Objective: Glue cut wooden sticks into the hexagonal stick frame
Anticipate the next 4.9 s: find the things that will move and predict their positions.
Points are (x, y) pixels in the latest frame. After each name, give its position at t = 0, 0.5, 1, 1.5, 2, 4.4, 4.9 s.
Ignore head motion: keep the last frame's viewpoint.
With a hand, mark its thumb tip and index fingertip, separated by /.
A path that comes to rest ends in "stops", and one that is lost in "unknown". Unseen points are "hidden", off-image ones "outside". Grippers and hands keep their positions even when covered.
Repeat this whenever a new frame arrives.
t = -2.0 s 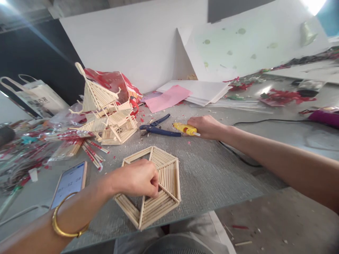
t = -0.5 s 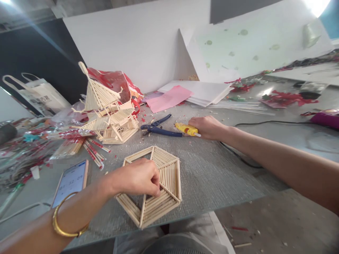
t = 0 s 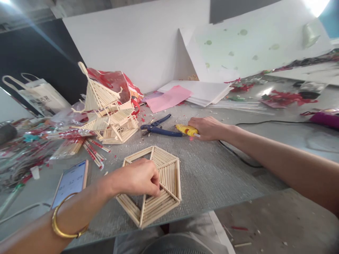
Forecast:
hexagonal wooden stick frame: (150, 185) (150, 185) (150, 185) (150, 185) (147, 184) (120, 196) (131, 205)
left hand: (156, 194)/(154, 197) (155, 194)/(154, 196) (156, 193)/(153, 196) (146, 189)/(141, 195) (129, 226)/(123, 205) unknown
right hand: (192, 135)/(191, 130) (198, 136)/(191, 131) (202, 134)/(189, 125) (194, 127)/(187, 126) (180, 159)/(179, 160) (175, 185)/(163, 180) (189, 204)/(174, 196)

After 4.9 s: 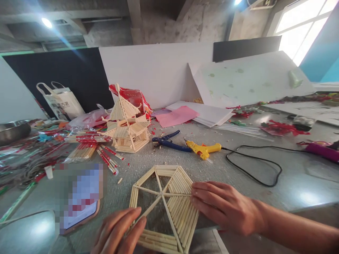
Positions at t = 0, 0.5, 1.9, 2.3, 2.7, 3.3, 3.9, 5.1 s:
hexagonal wooden stick frame: (163, 203) (157, 170) (162, 189) (158, 192) stops
right hand: (208, 211)/(193, 204) (179, 154)/(179, 156) (177, 172)/(181, 174) (181, 160)/(182, 162) (181, 151)/(187, 158) (122, 162)/(122, 162) (135, 153)/(137, 154) (131, 174)/(136, 170)

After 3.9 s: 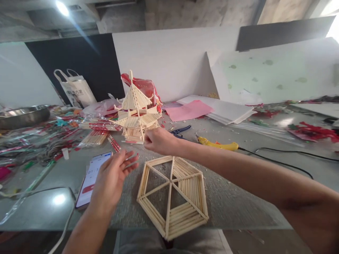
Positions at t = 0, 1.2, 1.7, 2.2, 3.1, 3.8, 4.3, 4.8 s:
long wooden stick: hidden (134, 190) (136, 167) (137, 154) (197, 158) (187, 168) (188, 178) (187, 180)
long wooden stick: hidden (136, 188) (139, 165) (142, 146) stops
right hand: (146, 144)/(148, 146) (144, 166)/(148, 162) (160, 144)/(162, 149) (163, 144)/(165, 148) (193, 202)/(194, 195) (197, 164)/(199, 168) (199, 173)/(204, 179) (200, 174)/(203, 180)

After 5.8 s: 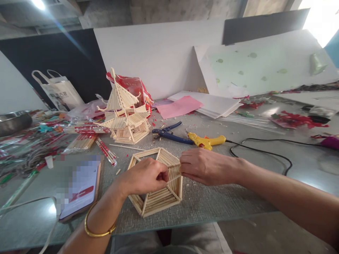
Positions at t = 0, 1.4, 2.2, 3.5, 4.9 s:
blue-handled cutting pliers: (168, 132) (168, 132) (168, 132) (163, 130) (168, 142)
long wooden stick: (175, 176) (176, 167) (175, 164) (126, 107) (156, 117)
left hand: (162, 183)/(166, 186) (162, 175)/(164, 177) (162, 167)/(163, 169) (134, 130)/(132, 129) (147, 138)/(143, 133)
right hand: (184, 174)/(190, 176) (188, 164)/(193, 170) (188, 157)/(189, 161) (174, 133)/(170, 126) (176, 151)/(179, 150)

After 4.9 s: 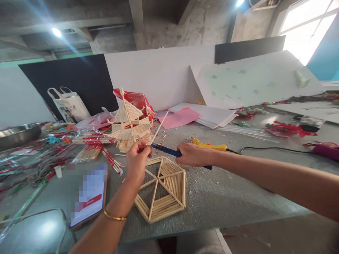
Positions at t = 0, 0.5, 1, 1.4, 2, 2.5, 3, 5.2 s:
long wooden stick: (159, 128) (160, 129) (160, 130) (160, 132) (157, 130) (163, 137) (160, 133) hidden
left hand: (151, 147)/(148, 143) (152, 148)/(147, 143) (152, 149)/(147, 144) (152, 149)/(147, 144) (153, 151)/(147, 141) (152, 152)/(150, 142) (149, 150)/(146, 140) (157, 165)/(156, 165)

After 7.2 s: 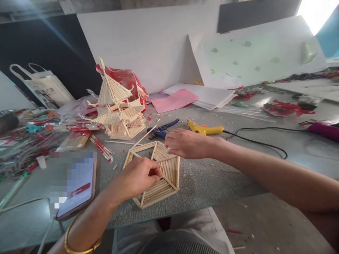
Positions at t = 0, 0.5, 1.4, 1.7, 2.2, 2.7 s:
blue-handled cutting pliers: (162, 130) (167, 134) (173, 120) (170, 109) (168, 129) (168, 131)
short wooden stick piece: (159, 177) (156, 160) (136, 141) (141, 126) (139, 130) (147, 131)
left hand: (156, 177)/(160, 181) (157, 161)/(157, 163) (139, 137)/(140, 141) (139, 122)/(140, 124) (142, 131)/(141, 130) (146, 133)/(144, 132)
right hand: (169, 151)/(170, 150) (168, 134)/(166, 132) (180, 118)/(184, 114) (175, 124)/(179, 122) (173, 139)/(177, 134) (172, 142)/(177, 138)

